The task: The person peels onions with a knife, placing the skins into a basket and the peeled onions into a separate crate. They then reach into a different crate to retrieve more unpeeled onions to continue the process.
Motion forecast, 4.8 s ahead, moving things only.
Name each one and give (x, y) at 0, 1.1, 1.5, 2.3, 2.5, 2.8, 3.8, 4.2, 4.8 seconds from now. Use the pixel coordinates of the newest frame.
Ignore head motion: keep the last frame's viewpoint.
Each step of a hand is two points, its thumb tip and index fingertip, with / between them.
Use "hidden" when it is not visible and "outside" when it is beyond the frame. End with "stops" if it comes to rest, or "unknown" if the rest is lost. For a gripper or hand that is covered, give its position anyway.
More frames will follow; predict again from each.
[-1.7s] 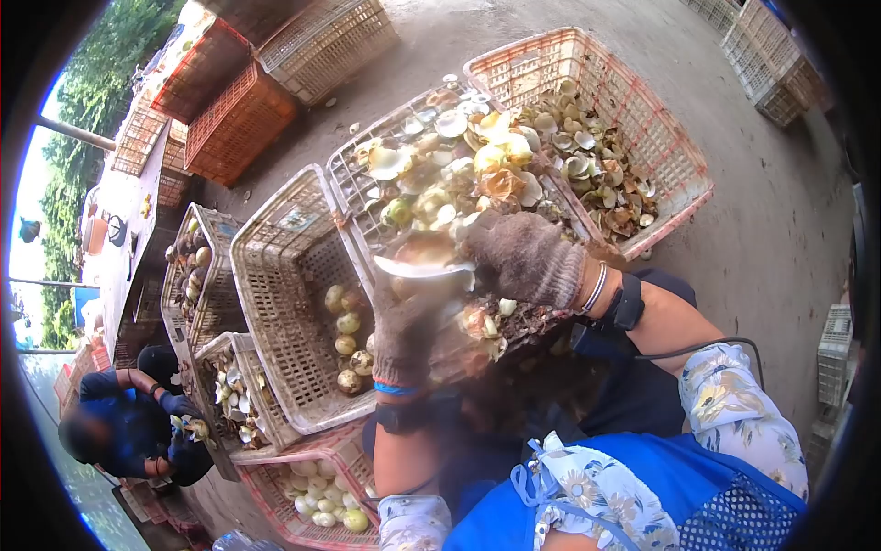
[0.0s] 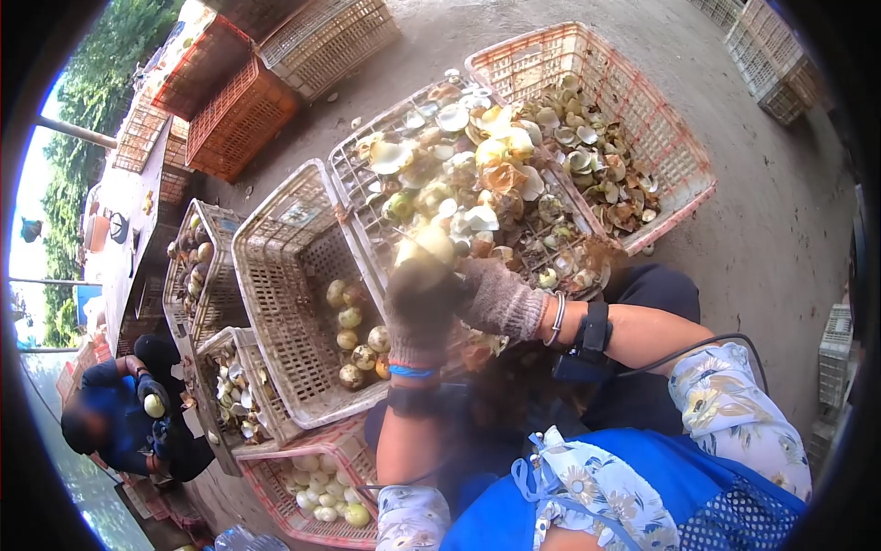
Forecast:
curved knife: hidden (446, 282) (426, 275) (455, 195) (473, 246) (483, 193) (497, 173) (491, 160) (477, 201)
pale round onion: (424, 253) (394, 253) (378, 256) (417, 265) (436, 268) (458, 273) (441, 254) (433, 257) (448, 269)
left hand: (422, 272)/(427, 246) (371, 261)/(398, 238) (347, 261)/(386, 246) (438, 280)/(419, 245) (456, 292)/(444, 251) (472, 285)/(455, 234) (457, 263)/(428, 218) (464, 270)/(432, 227) (470, 269)/(444, 235)
right hand: (448, 303)/(444, 280) (455, 312)/(463, 297) (471, 280)/(472, 264) (448, 258)/(448, 233) (467, 273)/(459, 245) (472, 220)/(479, 208) (462, 231)/(463, 225) (464, 223)/(466, 191) (458, 231)/(460, 212)

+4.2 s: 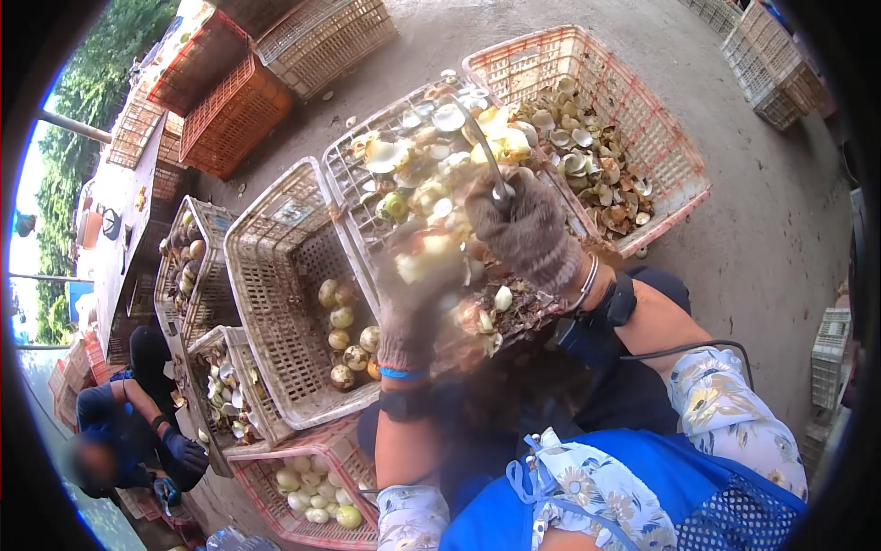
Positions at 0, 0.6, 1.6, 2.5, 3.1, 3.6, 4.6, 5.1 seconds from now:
curved knife: (490, 160) (474, 201) (477, 209) (468, 172) (480, 178) (463, 196) (420, 259) (454, 265)
pale round onion: (429, 256) (444, 268) (439, 264) (435, 246) (413, 260) (412, 260) (420, 256) (425, 260)
left hand: (461, 270)/(429, 226) (466, 269)/(440, 235) (473, 282)/(424, 221) (457, 266)/(436, 237) (456, 280)/(425, 241) (434, 269)/(420, 251) (448, 269)/(421, 236) (458, 269)/(402, 235)
right hand: (462, 222)/(464, 191) (454, 231)/(457, 211) (475, 251)/(452, 222) (457, 236)/(449, 214) (453, 235)/(454, 222) (467, 224)/(475, 218) (473, 263)/(468, 249) (478, 282)/(480, 272)

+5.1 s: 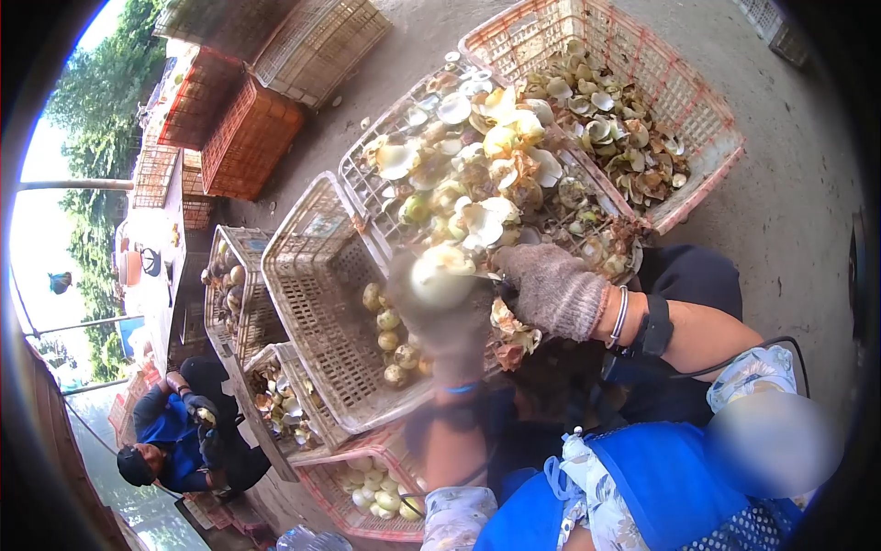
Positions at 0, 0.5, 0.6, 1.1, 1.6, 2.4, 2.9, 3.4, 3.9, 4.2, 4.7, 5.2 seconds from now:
curved knife: (475, 274) (456, 270) (452, 272) (456, 259) (453, 223) (447, 209) (460, 224) (481, 202) (411, 251) (453, 217) (486, 279) (468, 289)
pale round onion: (442, 275) (442, 282) (442, 282) (446, 288) (437, 304) (313, 453) hidden hidden hidden hidden hidden hidden
large yellow onion with dirty skin: hidden hidden hidden hidden hidden (460, 337) (460, 337) (460, 337) (335, 307) (414, 294) (450, 290) (436, 281)
left hand: (479, 279)/(414, 255) (480, 286)/(424, 253) (474, 287)/(430, 256) (490, 293)/(445, 251) (467, 312)/(418, 277) (340, 439)/(301, 447) (378, 354)/(360, 337) (423, 330)/(411, 318) (358, 313)/(339, 283) (429, 363)/(384, 279) (499, 301)/(424, 269) (473, 306)/(418, 256)
right hand: (502, 289)/(504, 277) (501, 277)/(497, 258) (496, 271)/(492, 251) (500, 255)/(493, 235) (451, 295)/(456, 276) (457, 272)/(454, 262) (470, 282)/(470, 272) (480, 263)/(481, 247) (413, 301)/(418, 298) (442, 292)/(424, 282) (483, 326)/(455, 269) (517, 290)/(491, 263)

